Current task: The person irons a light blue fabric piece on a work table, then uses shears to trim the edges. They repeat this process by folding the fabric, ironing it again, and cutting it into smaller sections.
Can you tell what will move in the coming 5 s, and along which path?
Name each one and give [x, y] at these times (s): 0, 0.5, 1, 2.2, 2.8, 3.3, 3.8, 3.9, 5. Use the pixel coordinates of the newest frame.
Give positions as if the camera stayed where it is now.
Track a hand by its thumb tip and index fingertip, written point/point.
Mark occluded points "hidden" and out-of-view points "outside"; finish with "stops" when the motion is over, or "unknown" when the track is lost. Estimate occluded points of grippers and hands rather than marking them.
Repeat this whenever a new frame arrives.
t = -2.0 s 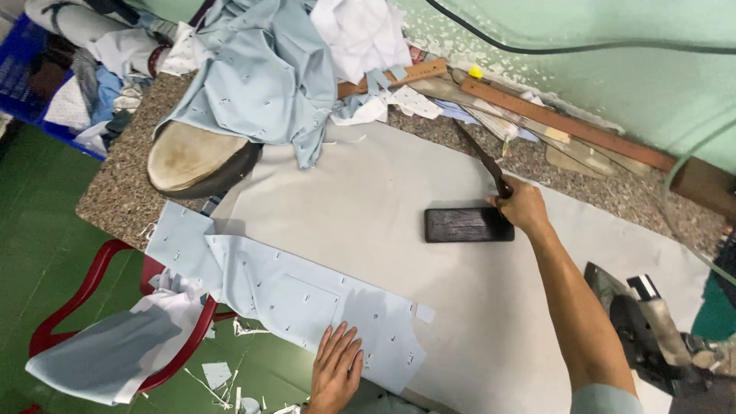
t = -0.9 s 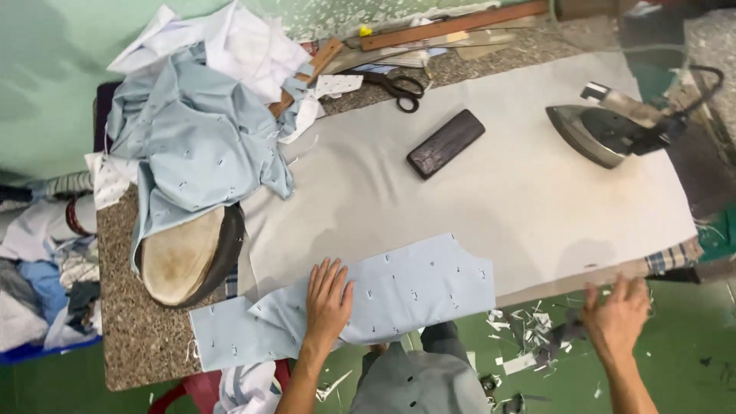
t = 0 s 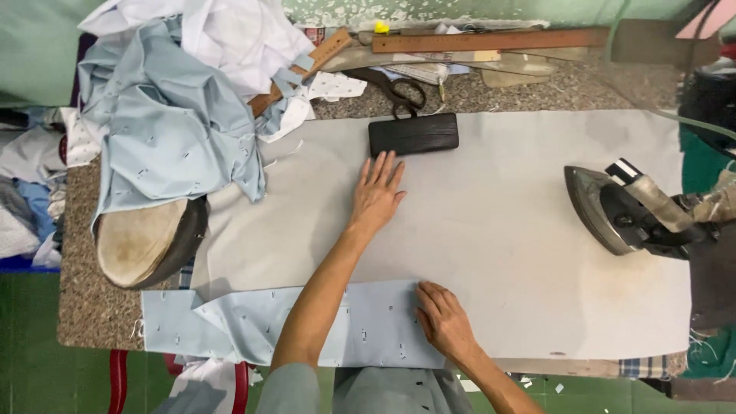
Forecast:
light blue shirt panel with pocket: [316, 325] [307, 333] [497, 398] [400, 296] [390, 289] [396, 270] [392, 272] [392, 272] [393, 279]
left hand: [404, 191]/[402, 163] [265, 335]/[271, 313] outside [370, 398]/[371, 382] [351, 295]/[337, 274] [360, 236]/[346, 210] [355, 239]/[340, 214] [355, 239]/[340, 215] [437, 365]/[416, 339]
right hand: [419, 306]/[417, 290] [402, 323]/[398, 316] [580, 342]/[574, 339] [503, 398]/[514, 406] [420, 258]/[423, 229] [418, 204]/[437, 174] [413, 351]/[415, 322] [448, 360]/[452, 331] [662, 224]/[663, 199]

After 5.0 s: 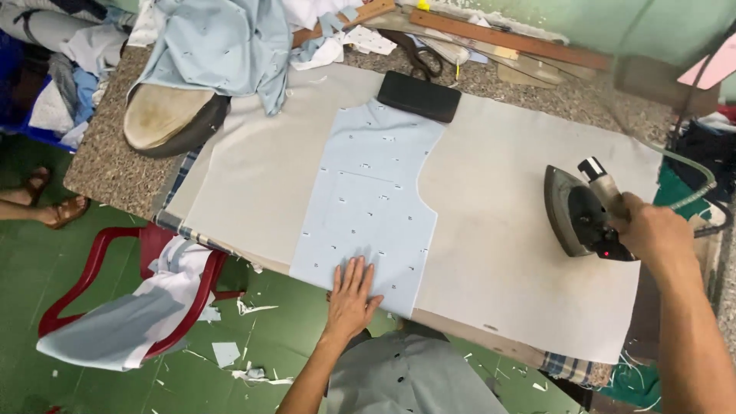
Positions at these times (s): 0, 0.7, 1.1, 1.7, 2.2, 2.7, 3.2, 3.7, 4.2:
steam iron with hose: [589, 214] [502, 267] [366, 176] [441, 150] [495, 220] [501, 242] [329, 260] [350, 261] [349, 266]
left hand: [382, 295]/[371, 265] [338, 242]/[322, 212] [353, 215]/[330, 197] [357, 217]/[333, 195] [379, 230]/[356, 205] [436, 304]/[429, 274] [340, 286]/[308, 274] [382, 297]/[339, 294] [387, 304]/[341, 297]
right hand: [619, 224]/[626, 204] [505, 236]/[530, 252] [349, 162]/[375, 157] [421, 118]/[448, 122] [484, 197]/[511, 203] [492, 226]/[516, 212] [305, 263]/[322, 244] [316, 260]/[334, 244] [316, 266]/[334, 251]

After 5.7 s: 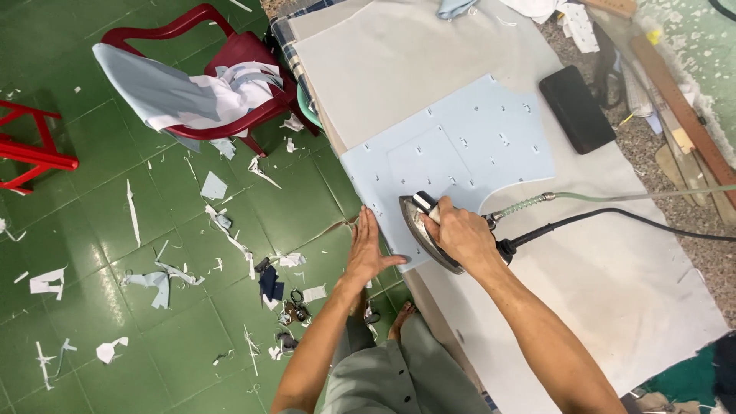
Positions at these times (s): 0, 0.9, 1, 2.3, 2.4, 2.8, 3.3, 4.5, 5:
dark rectangular pressing block: [576, 109] [576, 109] [576, 109] [475, 285] [475, 271] [383, 102] [359, 158] [450, 151] [448, 149]
steam iron with hose: [440, 232] [526, 309] [538, 320] [576, 308] [575, 306] [541, 260] [426, 127] [550, 244] [538, 274]
left hand: [410, 265]/[370, 211] [534, 155]/[550, 121] [544, 131]/[572, 103] [448, 299]/[464, 281] [444, 288]/[465, 268] [372, 131]/[376, 104] [335, 179]/[353, 164] [436, 172]/[463, 157] [433, 168]/[459, 153]
right hand: [424, 219]/[443, 217] [492, 300]/[519, 296] [515, 310]/[544, 317] [577, 293]/[590, 306] [576, 295]/[590, 302] [534, 253]/[563, 246] [398, 104]/[420, 116] [562, 219]/[570, 247] [559, 253]/[572, 271]

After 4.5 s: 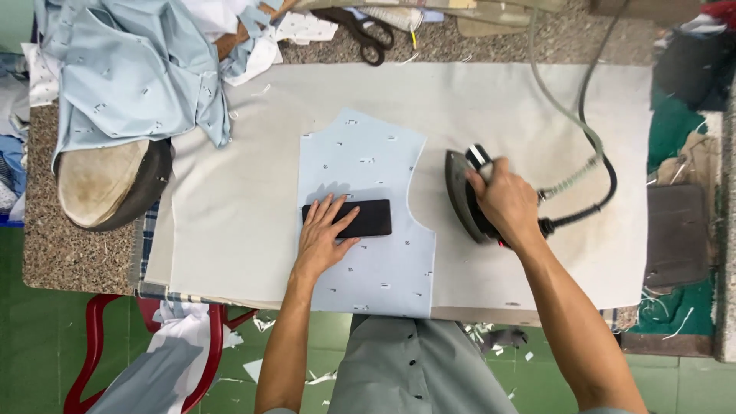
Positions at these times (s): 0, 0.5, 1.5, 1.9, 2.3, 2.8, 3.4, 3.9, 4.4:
light blue shirt panel with pocket: [366, 219] [366, 219] [366, 219] [366, 219] [366, 219] [366, 219] [366, 219] [366, 219] [332, 288]
dark rectangular pressing block: [348, 219] [345, 218] [312, 237] [311, 241] [316, 242] [392, 236] [533, 232] [531, 225] [531, 225]
steam iron with hose: [482, 198] [502, 217] [389, 249] [389, 251] [395, 251] [467, 250] [573, 270] [586, 243] hidden
left hand: [360, 237]/[360, 209] [354, 235]/[355, 208] [328, 236]/[323, 215] [328, 236]/[322, 216] [344, 249]/[324, 217] [401, 255]/[391, 229] [530, 258]/[520, 226] [315, 321]/[280, 324] [279, 376]/[258, 401]
right hand: [467, 175]/[495, 180] [494, 192]/[517, 184] [388, 226]/[407, 239] [386, 227]/[406, 240] [389, 227]/[409, 238] [453, 230]/[477, 234] [570, 245]/[600, 242] [577, 263]/[614, 246] [293, 375]/[252, 361]

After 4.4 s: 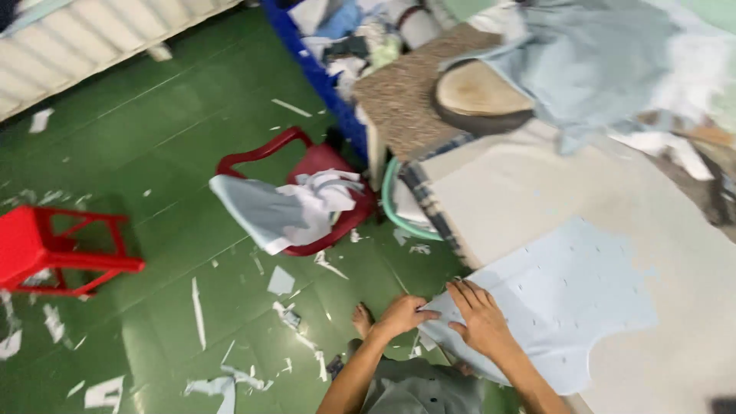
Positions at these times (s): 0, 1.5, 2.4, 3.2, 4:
light blue shirt panel with pocket: [541, 308] [255, 204] hidden hidden hidden
left hand: [440, 314]/[411, 312] [268, 237]/[262, 222] [635, 407]/[650, 397] [661, 335]/[660, 310] [545, 104]/[549, 98]
right hand: [449, 325]/[449, 285] [374, 217]/[376, 205] outside outside outside

